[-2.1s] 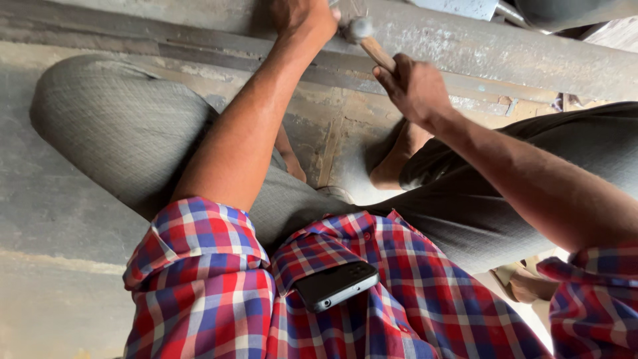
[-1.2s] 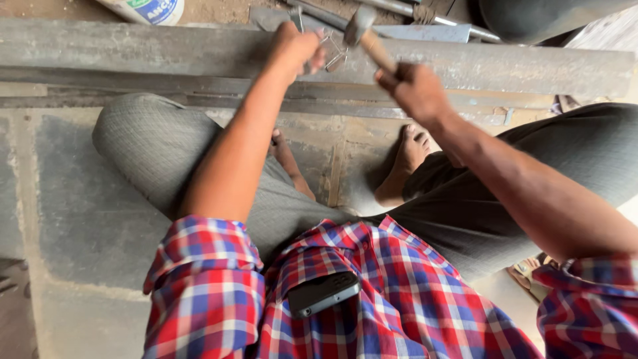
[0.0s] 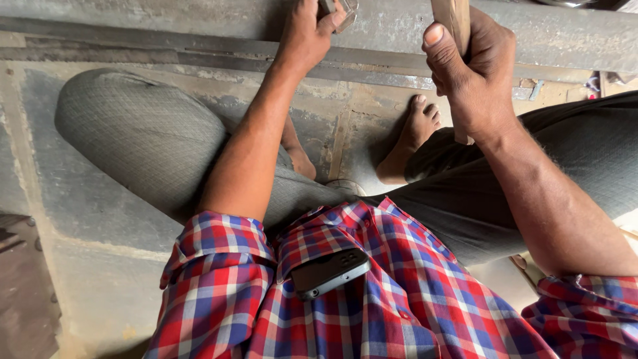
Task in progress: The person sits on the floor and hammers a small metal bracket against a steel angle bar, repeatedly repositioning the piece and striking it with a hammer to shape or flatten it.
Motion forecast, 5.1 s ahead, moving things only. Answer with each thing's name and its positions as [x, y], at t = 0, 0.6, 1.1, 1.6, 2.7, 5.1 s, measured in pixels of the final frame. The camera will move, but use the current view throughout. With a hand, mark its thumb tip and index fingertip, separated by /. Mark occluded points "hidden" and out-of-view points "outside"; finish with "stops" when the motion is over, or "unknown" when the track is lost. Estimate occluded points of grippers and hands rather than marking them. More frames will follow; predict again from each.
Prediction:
wooden-handled hammer: [454, 25] [441, 33] [427, 50] [424, 52] [392, 46] outside
short steel chisel: [328, 6] [320, 17] hidden hidden hidden hidden
left hand: [344, 13]/[335, 8] [342, 20]/[330, 14] [325, 24]/[322, 25] unknown
right hand: [431, 40]/[434, 63] [418, 40]/[423, 66] [400, 53]/[407, 77] [397, 55]/[404, 78] [370, 43]/[381, 72] [387, 18]/[392, 28]

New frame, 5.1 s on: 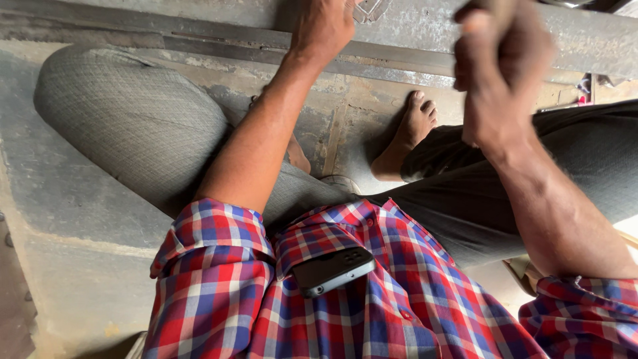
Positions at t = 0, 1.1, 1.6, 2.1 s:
wooden-handled hammer: [498, 12] [443, 19] [429, 16] [429, 16]
left hand: [353, 1]/outside outside unknown
right hand: [481, 37]/[468, 44] [420, 26]/[425, 43] [408, 34]/[409, 48] [403, 14]/[413, 40]

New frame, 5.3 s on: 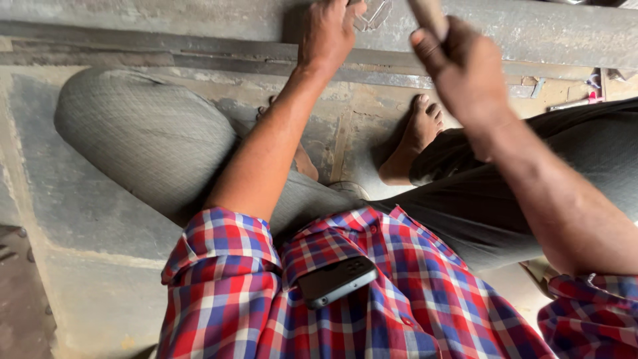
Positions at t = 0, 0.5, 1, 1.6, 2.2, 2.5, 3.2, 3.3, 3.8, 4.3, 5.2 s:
wooden-handled hammer: [435, 26] [462, 30] [581, 41] [468, 23] [452, 23] [454, 19] [446, 23] [446, 24] [444, 21] [445, 16] outside
small metal bracket: [371, 12] [371, 12] [371, 12] [371, 12] outside outside outside outside outside outside outside
right hand: [414, 38]/[421, 43] [441, 32]/[446, 56] [502, 35]/[479, 56] [445, 25]/[447, 49] [431, 23]/[437, 54] [433, 20]/[436, 50] [427, 21]/[432, 53] [426, 22]/[431, 53] [427, 21]/[428, 52] [428, 15]/[428, 49] [450, 12]/[444, 32]

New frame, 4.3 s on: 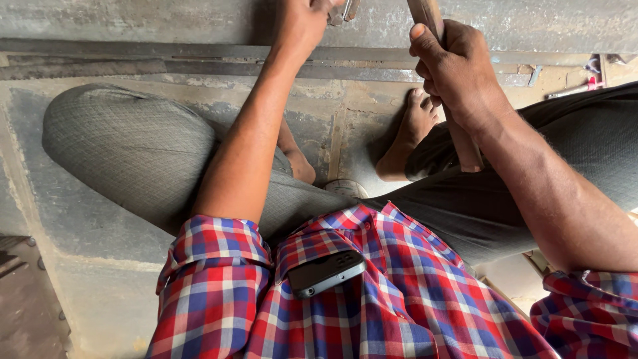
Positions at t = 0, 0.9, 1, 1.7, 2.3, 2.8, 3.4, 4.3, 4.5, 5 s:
wooden-handled hammer: [431, 28] [445, 13] [471, 4] [410, 21] outside [389, 39] [413, 29] [403, 29] [409, 25] [434, 38]
short steel chisel: hidden [333, 0] outside outside outside outside outside outside outside outside
left hand: outside [346, 2]/[339, 0] [346, 3]/[342, 3] outside [330, 1]/outside [328, 4]/outside outside outside outside [331, 3]/outside
right hand: [413, 29]/[416, 59] [433, 28]/[431, 43] [452, 31]/[443, 27] [391, 33]/[400, 52] [439, 38]/[432, 45] [372, 55]/[392, 68] [395, 46]/[399, 51] [384, 41]/[396, 54] [392, 32]/[406, 53] [355, 51]/[381, 43]

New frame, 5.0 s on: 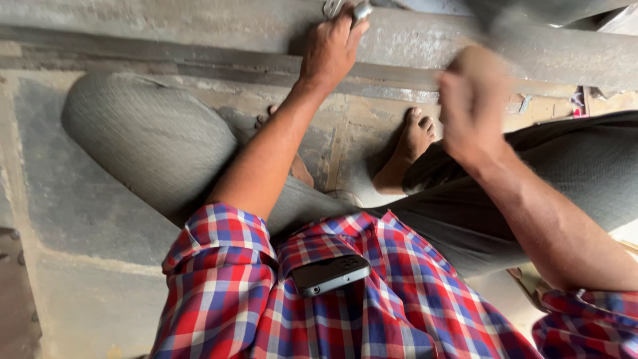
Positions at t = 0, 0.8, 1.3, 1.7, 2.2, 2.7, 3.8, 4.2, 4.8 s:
wooden-handled hammer: [480, 60] [455, 43] [544, 50] [409, 55] [433, 46] [440, 50] [476, 58] [419, 59] [435, 41]
short steel chisel: [360, 13] [344, 11] [358, 8] [352, 11] [339, 7] [355, 12] [349, 12] [323, 4] [339, 7]
left hand: [365, 24]/[358, 13] [361, 13]/[353, 12] [364, 15]/[359, 14] [359, 17]/[351, 12] [356, 11]/[350, 9] [360, 22]/[351, 17] [354, 21]/[349, 16] [342, 3]/[339, 2] [352, 15]/[348, 12]
right hand: [407, 66]/[427, 61] [442, 54]/[438, 71] [515, 73]/[492, 68] [400, 70]/[409, 85] [417, 52]/[421, 71] [404, 57]/[416, 88] [413, 58]/[423, 78] [404, 69]/[410, 89] [425, 55]/[425, 69]

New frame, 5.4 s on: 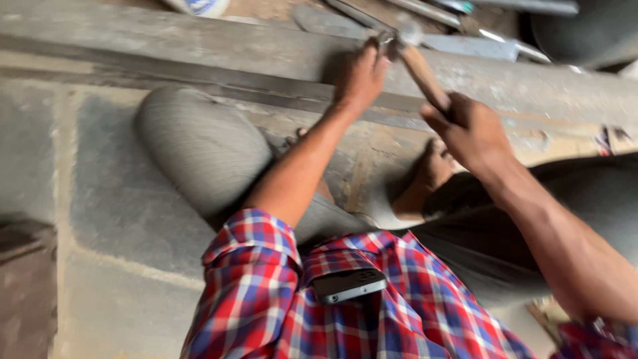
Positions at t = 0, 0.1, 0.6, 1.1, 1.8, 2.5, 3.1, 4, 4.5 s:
wooden-handled hammer: [435, 95] [443, 97] [462, 114] [467, 129] [466, 145] [464, 144] [483, 136] [515, 123] outside
small metal bracket: hidden hidden hidden [375, 62] [378, 74] [381, 89] [381, 89] [381, 89] hidden
short steel chisel: [385, 43] [380, 34] hidden hidden hidden [379, 51] [384, 66] [389, 71] [397, 71]
left hand: [391, 53]/[382, 45] [385, 47]/[380, 34] [379, 77]/[384, 61] [391, 73]/[355, 62] [375, 88]/[360, 69] [393, 67]/[385, 53] [386, 77]/[391, 71] [384, 79]/[394, 73] [389, 78]/[399, 70]
right hand: [425, 110]/[441, 114] [435, 112]/[440, 121] [454, 108]/[450, 133] [455, 119]/[454, 145] [455, 138]/[453, 165] [452, 139]/[450, 167] [466, 137]/[464, 158] [497, 129]/[488, 147] [597, 165]/[556, 145]

